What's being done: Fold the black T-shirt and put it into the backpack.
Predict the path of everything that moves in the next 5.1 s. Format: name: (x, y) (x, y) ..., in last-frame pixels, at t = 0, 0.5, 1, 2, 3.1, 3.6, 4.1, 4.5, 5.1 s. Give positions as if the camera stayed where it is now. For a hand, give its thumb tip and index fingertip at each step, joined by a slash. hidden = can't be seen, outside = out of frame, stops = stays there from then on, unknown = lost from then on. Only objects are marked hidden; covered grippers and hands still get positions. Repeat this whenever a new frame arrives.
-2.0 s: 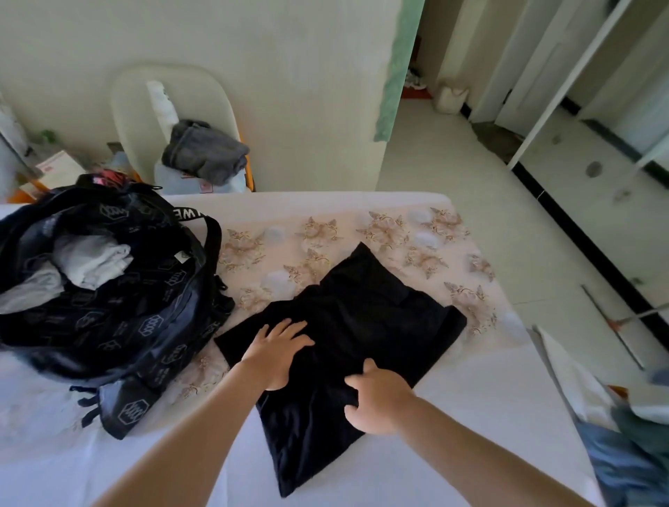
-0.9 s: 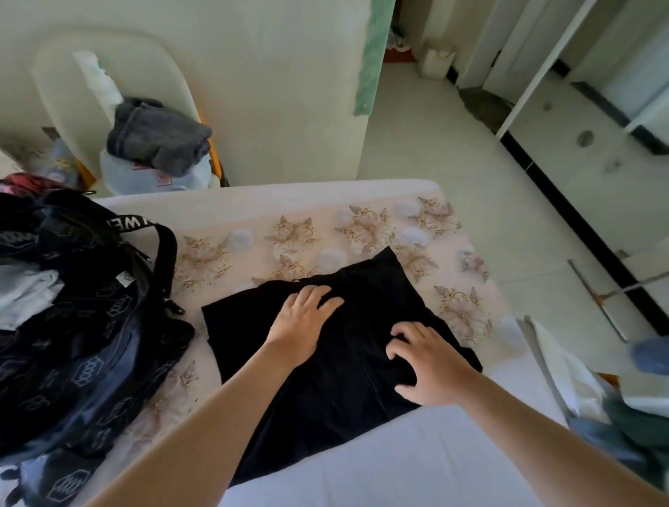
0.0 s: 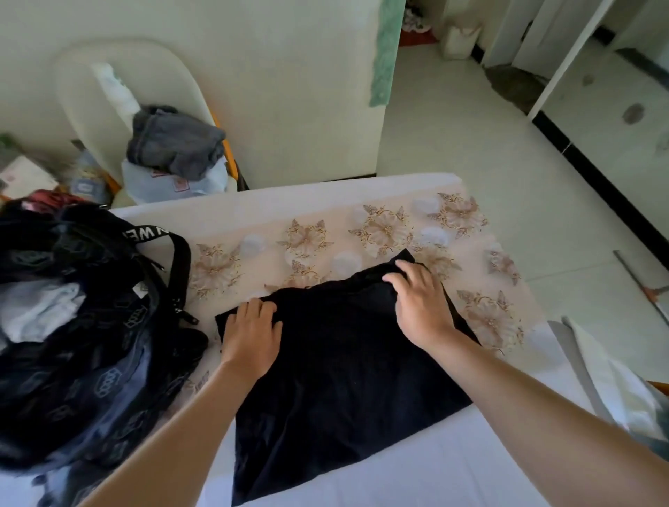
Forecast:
black T-shirt: (340, 371) (334, 360) (331, 364) (325, 385) (363, 396) (380, 373) (362, 422) (341, 412) (345, 406)
left hand: (276, 323)/(270, 311) (213, 321)/(225, 300) (248, 355)/(246, 320) outside/(265, 476) (467, 378)/(479, 357) (459, 343)/(497, 327) (367, 374)/(389, 352) (354, 358)/(345, 324) (368, 290)/(366, 288)
right hand: (407, 301)/(391, 278) (384, 275)/(380, 263) (353, 333)/(347, 301) (391, 486)/(352, 443) (510, 389)/(494, 381) (504, 390)/(508, 365) (460, 419)/(447, 400) (409, 424)/(394, 388) (407, 434)/(380, 375)

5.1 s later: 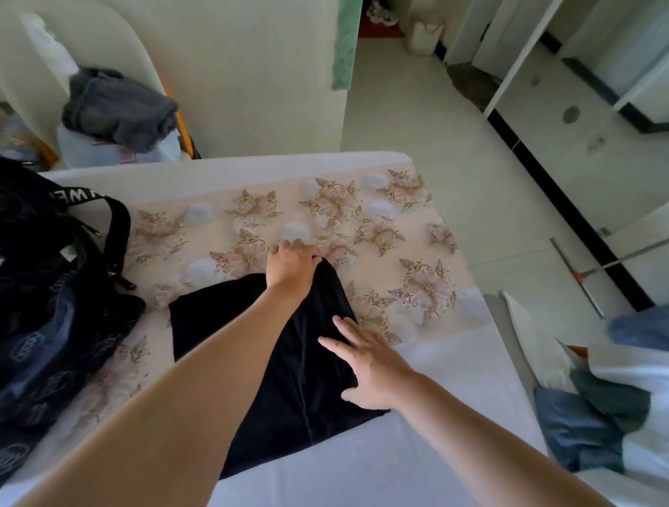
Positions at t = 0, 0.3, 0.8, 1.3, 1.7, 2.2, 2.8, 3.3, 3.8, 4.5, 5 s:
black T-shirt: (287, 366) (282, 374) (271, 366) (271, 366) (271, 366) (284, 368) (290, 363) (283, 361) (286, 358) (270, 369) (274, 366)
left hand: (314, 255)/(312, 254) (318, 309)/(322, 284) (336, 388)/(311, 343) (270, 410)/(261, 373) (178, 420)/(164, 389) (293, 291)/(304, 265) (299, 250)/(299, 267) (279, 259)/(284, 256) (305, 285)/(303, 265) (196, 391)/(177, 370) (193, 403)/(178, 371)
right hand: (344, 387)/(320, 333) (324, 367)/(323, 313) (317, 317)/(300, 277) (290, 292)/(280, 278) (205, 356)/(173, 348) (331, 282)/(328, 269) (324, 255)/(325, 266) (335, 254)/(319, 256) (316, 258)/(309, 240) (188, 331)/(153, 330) (235, 300)/(231, 314)

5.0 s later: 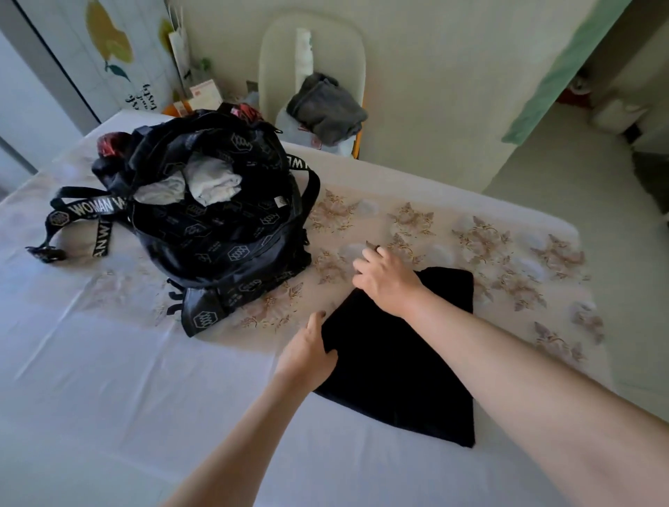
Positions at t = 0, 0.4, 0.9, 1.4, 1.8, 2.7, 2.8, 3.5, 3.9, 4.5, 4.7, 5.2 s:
black T-shirt: (397, 355) (441, 342) (451, 347) (447, 357) (442, 363) (429, 374) (430, 373) (434, 391) (423, 385) (417, 371) (416, 356) (407, 349)
left hand: (329, 349)/(324, 319) (484, 411)/(461, 397) (438, 422)/(429, 367) (403, 411)/(415, 410) (421, 383)/(435, 361) (421, 342)/(424, 314) (419, 337)/(420, 321) (372, 392)/(364, 378) (380, 329)/(388, 315) (378, 374)/(406, 349) (363, 306)/(404, 286) (395, 424)/(410, 376)
right hand: (390, 287)/(383, 296) (508, 325)/(477, 303) (452, 392)/(451, 350) (452, 436)/(443, 393) (452, 414)/(484, 407) (482, 373)/(498, 353) (493, 374)/(499, 349) (501, 463)/(477, 434) (516, 412)/(499, 388) (462, 393)/(457, 359) (454, 397)/(455, 369) (451, 447)/(427, 408)

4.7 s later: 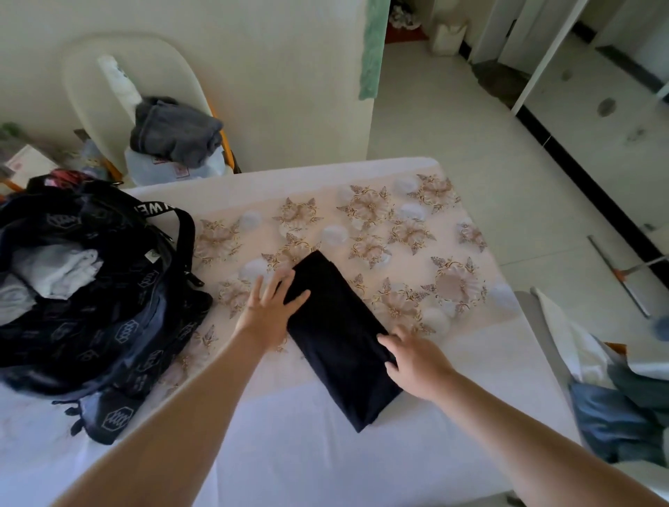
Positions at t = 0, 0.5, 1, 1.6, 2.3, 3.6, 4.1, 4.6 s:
black T-shirt: (343, 340) (331, 339) (328, 332) (328, 313) (329, 308) (325, 335) (311, 367) (193, 333)
left hand: (278, 320)/(306, 283) (344, 412)/(343, 362) (310, 357)/(315, 343) (336, 370)/(329, 322) (296, 304)/(286, 282) (311, 348)/(324, 326) (305, 383)/(303, 361) (188, 345)/(177, 313)
right hand: (386, 359)/(379, 333) (398, 403)/(367, 382) (352, 378)/(354, 347) (356, 332)/(346, 316) (360, 289)/(365, 285) (341, 350)/(324, 293) (329, 367)/(321, 354) (212, 331)/(184, 300)

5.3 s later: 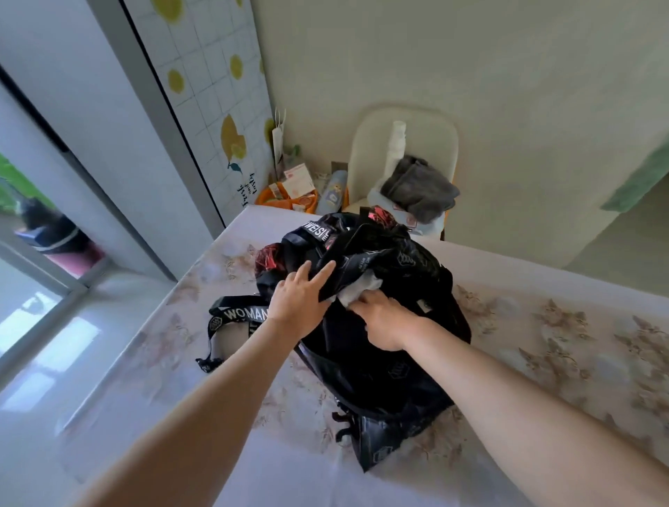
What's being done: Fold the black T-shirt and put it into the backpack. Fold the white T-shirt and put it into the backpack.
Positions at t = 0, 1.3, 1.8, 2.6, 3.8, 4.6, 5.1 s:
black T-shirt: (347, 329) (338, 330) (370, 329) hidden hidden hidden hidden
left hand: (330, 298)/(330, 257) (330, 334)/(321, 305) (368, 323)/(354, 299) outside unknown
right hand: (371, 324)/(349, 304) (345, 328)/(355, 301) (382, 326)/(384, 305) outside unknown

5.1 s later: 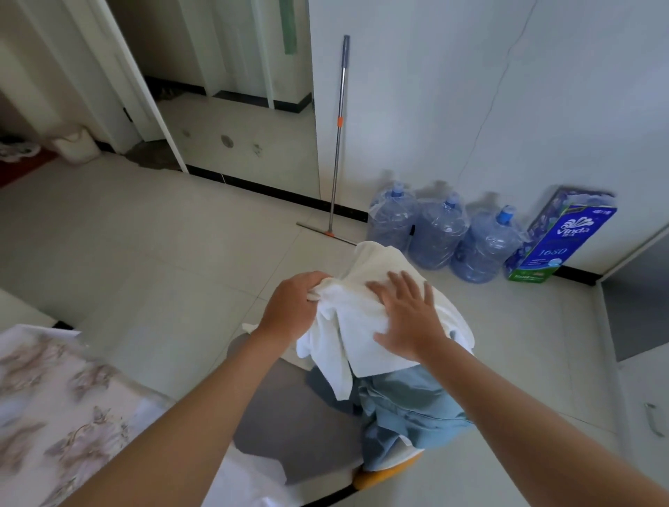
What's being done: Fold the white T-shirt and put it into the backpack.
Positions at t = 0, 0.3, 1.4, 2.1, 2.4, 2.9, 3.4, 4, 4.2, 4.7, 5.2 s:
white T-shirt: (366, 314) (369, 314) outside outside outside outside outside outside outside outside outside
left hand: (307, 296)/(334, 283) (333, 319)/(331, 259) outside outside outside outside outside outside outside outside outside
right hand: (375, 330)/(374, 291) (354, 298)/(337, 281) outside outside outside outside outside outside outside (60, 506)/(50, 482) outside

